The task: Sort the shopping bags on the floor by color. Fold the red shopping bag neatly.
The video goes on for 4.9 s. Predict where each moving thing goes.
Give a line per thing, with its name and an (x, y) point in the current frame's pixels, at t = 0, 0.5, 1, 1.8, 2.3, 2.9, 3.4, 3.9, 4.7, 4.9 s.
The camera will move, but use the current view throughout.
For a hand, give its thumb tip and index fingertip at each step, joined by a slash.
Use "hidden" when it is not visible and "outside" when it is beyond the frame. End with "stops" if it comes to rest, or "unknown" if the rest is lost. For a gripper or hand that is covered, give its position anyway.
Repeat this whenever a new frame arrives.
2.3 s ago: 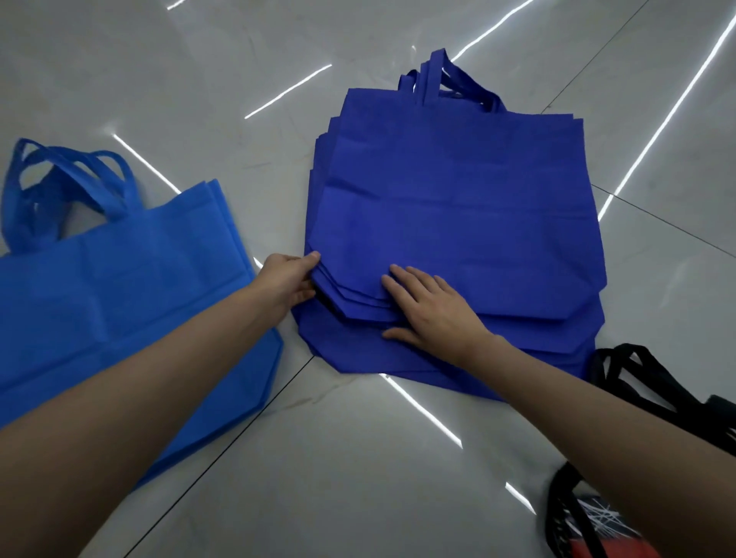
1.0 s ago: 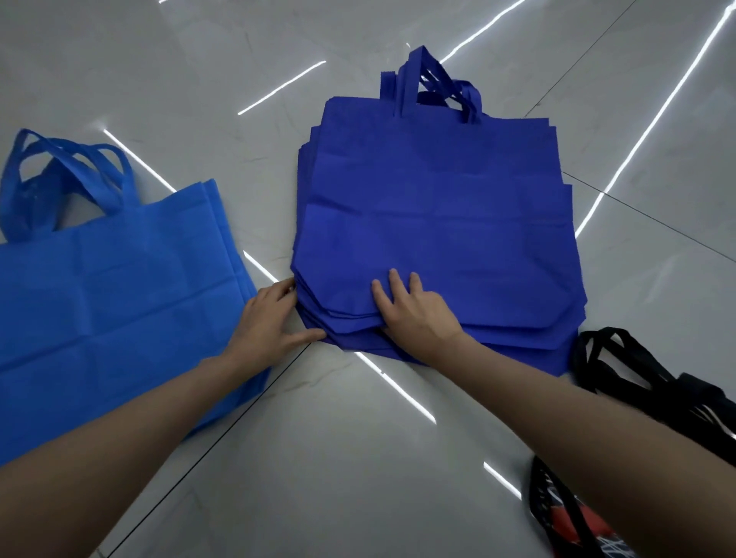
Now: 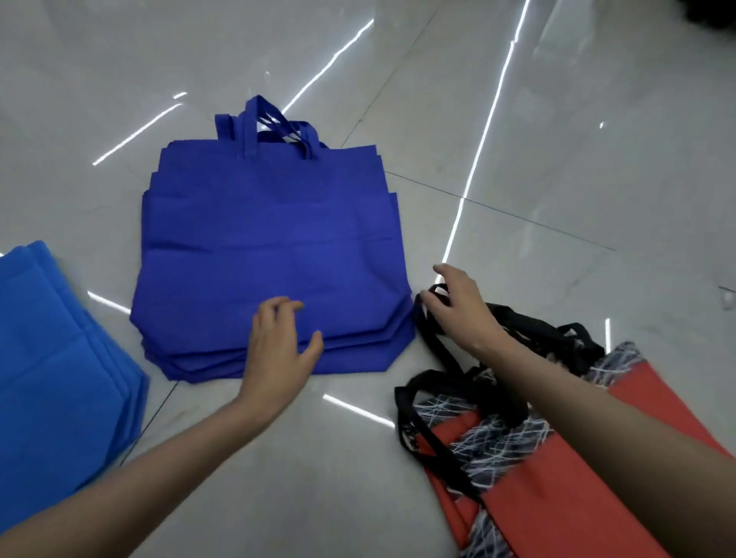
red shopping bag with black handles: (592, 489) (592, 489) (562, 478) (507, 430) (491, 356) (493, 324) (511, 352) (482, 404) (466, 427) (455, 425)
red shopping bags with black handles: (451, 443) (451, 443) (488, 520) (492, 445) (497, 356) (501, 322) hidden hidden hidden hidden
left hand: (315, 329)/(296, 303) outside/(556, 528) (465, 483)/(497, 417) (464, 385)/(424, 340) (466, 334)/(456, 276) (450, 405)/(443, 380) (413, 361)/(442, 363) (379, 391)/(387, 410) (465, 419)/(453, 389) (461, 412)/(455, 383)
right hand: (423, 291)/(435, 267) (624, 460)/(646, 407) (592, 438)/(623, 406) (622, 439)/(650, 451) (597, 377)/(641, 355) (521, 406)/(511, 395) (616, 468)/(613, 447) (620, 451)/(613, 460) (542, 447)/(568, 410) (463, 438)/(467, 395)

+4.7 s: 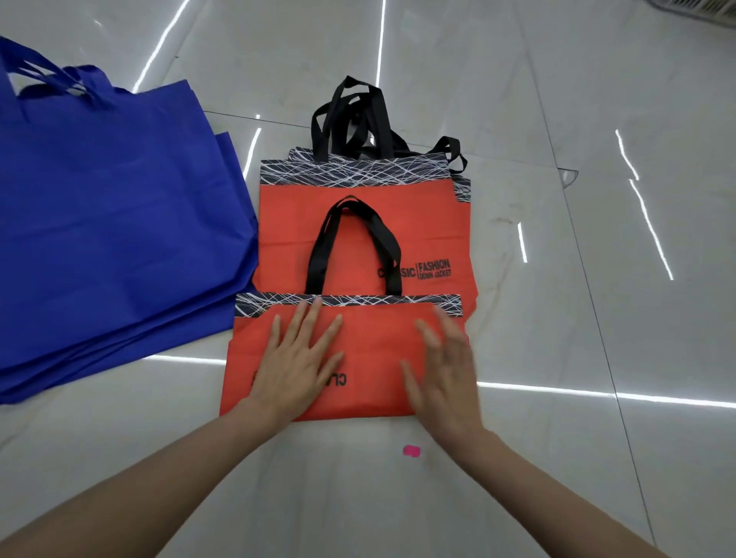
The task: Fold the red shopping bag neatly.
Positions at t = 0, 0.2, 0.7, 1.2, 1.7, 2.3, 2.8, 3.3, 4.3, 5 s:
red shopping bag with black handles: (357, 357) (349, 356) (354, 357) (362, 359) (362, 363) (359, 347) (353, 359) (372, 319) stops
left hand: (340, 350)/(333, 325) (335, 344)/(333, 318) (328, 372)/(320, 322) (306, 327)/(307, 301) (304, 342)/(297, 316) (297, 399)/(283, 376) (271, 398)/(314, 360) (324, 329)/(305, 344) (360, 313)/(360, 285) (359, 312)/(358, 279)
right hand: (405, 354)/(421, 313) (342, 367)/(342, 327) (407, 359)/(410, 322) (366, 250)/(392, 226) (389, 342)/(360, 311) (403, 421)/(386, 364) (397, 438)/(387, 371) (404, 359)/(410, 378) (390, 292)/(406, 256) (376, 325)/(398, 292)

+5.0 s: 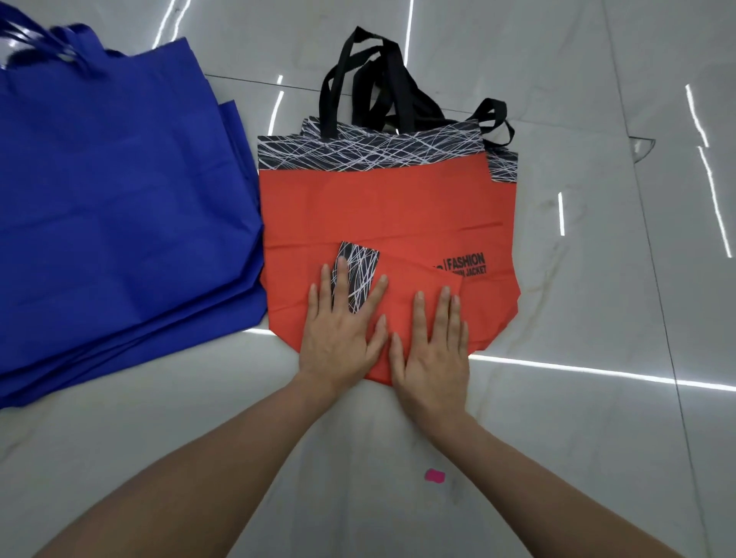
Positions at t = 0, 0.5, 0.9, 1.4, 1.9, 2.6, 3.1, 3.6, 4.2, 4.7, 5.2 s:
red shopping bag with black handles: (393, 316) (343, 348) (189, 394) (182, 398) (183, 400) (169, 392) stops
red shopping bag with black handles: (379, 224) (379, 224) (379, 224) (371, 254) (378, 260) (398, 326) (424, 344) (408, 308) (407, 305) stops
left hand: (379, 317)/(379, 277) (313, 346)/(324, 314) (249, 408)/(230, 378) (252, 388)/(230, 333) (236, 357)/(206, 314) (280, 368)/(316, 312) (264, 381)/(325, 356) (298, 302)/(272, 335) (372, 303)/(365, 262) (371, 303)/(362, 263) (371, 306)/(360, 266)
right hand: (398, 332)/(424, 294) (389, 320)/(408, 307) (292, 402)/(288, 377) (367, 347)/(358, 318) (378, 352)/(356, 318) (413, 403)/(381, 376) (560, 406)/(551, 356) (518, 316)/(521, 338) (445, 304)/(448, 258) (386, 301)/(388, 265) (452, 301)/(456, 268)

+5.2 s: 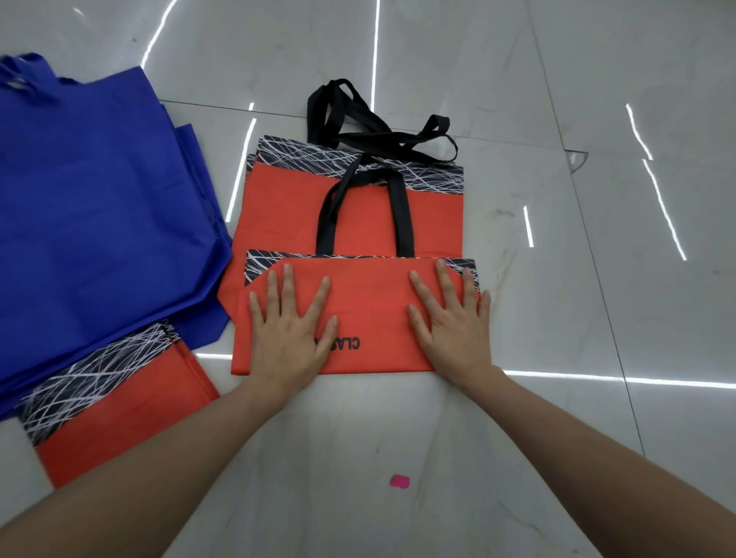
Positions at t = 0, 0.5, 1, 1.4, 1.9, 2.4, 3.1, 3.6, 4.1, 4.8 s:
red shopping bag with black handles: (362, 313) (386, 390) (379, 392) (386, 381) (390, 378) (410, 376) (429, 332) (415, 323) (409, 315) (410, 314)
left hand: (332, 315)/(321, 277) (351, 403)/(343, 355) (325, 391)/(325, 351) (326, 387)/(305, 355) (320, 392)/(307, 373) (318, 384)/(355, 355) (376, 321)/(345, 354) (376, 304)/(350, 292) (441, 389)/(411, 316) (414, 339)/(384, 283)
right hand: (412, 306)/(414, 274) (384, 342)/(380, 302) (391, 270)/(383, 254) (449, 401)/(417, 384) (415, 428)/(415, 376) (443, 411)/(438, 392) (472, 342)/(471, 366) (433, 313)/(428, 284) (435, 306)/(434, 279) (435, 305)/(434, 278)

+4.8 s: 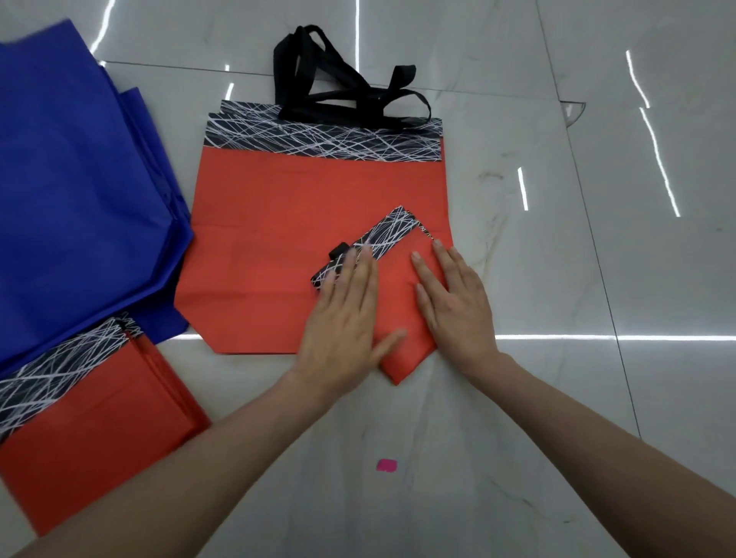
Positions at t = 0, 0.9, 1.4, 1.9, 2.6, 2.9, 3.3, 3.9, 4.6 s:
red shopping bag with black handles: (391, 293) (391, 291) (374, 307) (111, 432) (92, 444) (95, 433) (96, 426) (79, 404) (79, 404)
red shopping bag with black handles: (316, 230) (316, 230) (316, 230) (316, 230) (316, 230) (316, 230) (316, 230) (321, 241) (388, 305)
left hand: (397, 319)/(363, 260) (408, 328)/(362, 273) (318, 317)/(295, 269) (58, 452)/(21, 402) (121, 426)/(122, 381) (127, 421)/(127, 372) (121, 412)/(114, 364) (220, 365)/(217, 323) (293, 379)/(291, 329)
right hand: (420, 281)/(418, 251) (472, 276)/(482, 265) (429, 296)/(426, 298) (168, 382)/(177, 367) (147, 387)/(154, 344) (148, 410)/(149, 368) (135, 398)/(141, 359) (295, 347)/(313, 305) (463, 421)/(443, 372)

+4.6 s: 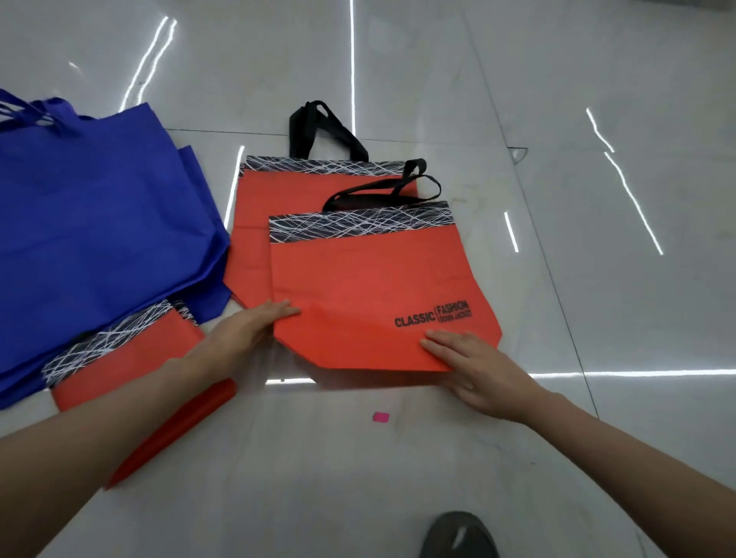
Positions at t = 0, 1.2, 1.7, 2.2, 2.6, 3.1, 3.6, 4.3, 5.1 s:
left hand: (307, 335)/(303, 308) (297, 280)/(272, 281) (356, 296)/(348, 274) (357, 295)/(350, 271) (417, 312)/(418, 291) (347, 293)/(335, 260) (347, 292)/(333, 260) (318, 323)/(310, 308) (346, 321)/(346, 295)
right hand: (439, 376)/(422, 339) (464, 296)/(496, 283) (368, 290)/(365, 268) (429, 281)/(436, 256) (436, 282)/(442, 257) (432, 274)/(453, 245) (385, 207)/(379, 205) (384, 318)/(374, 314) (419, 347)/(400, 307)

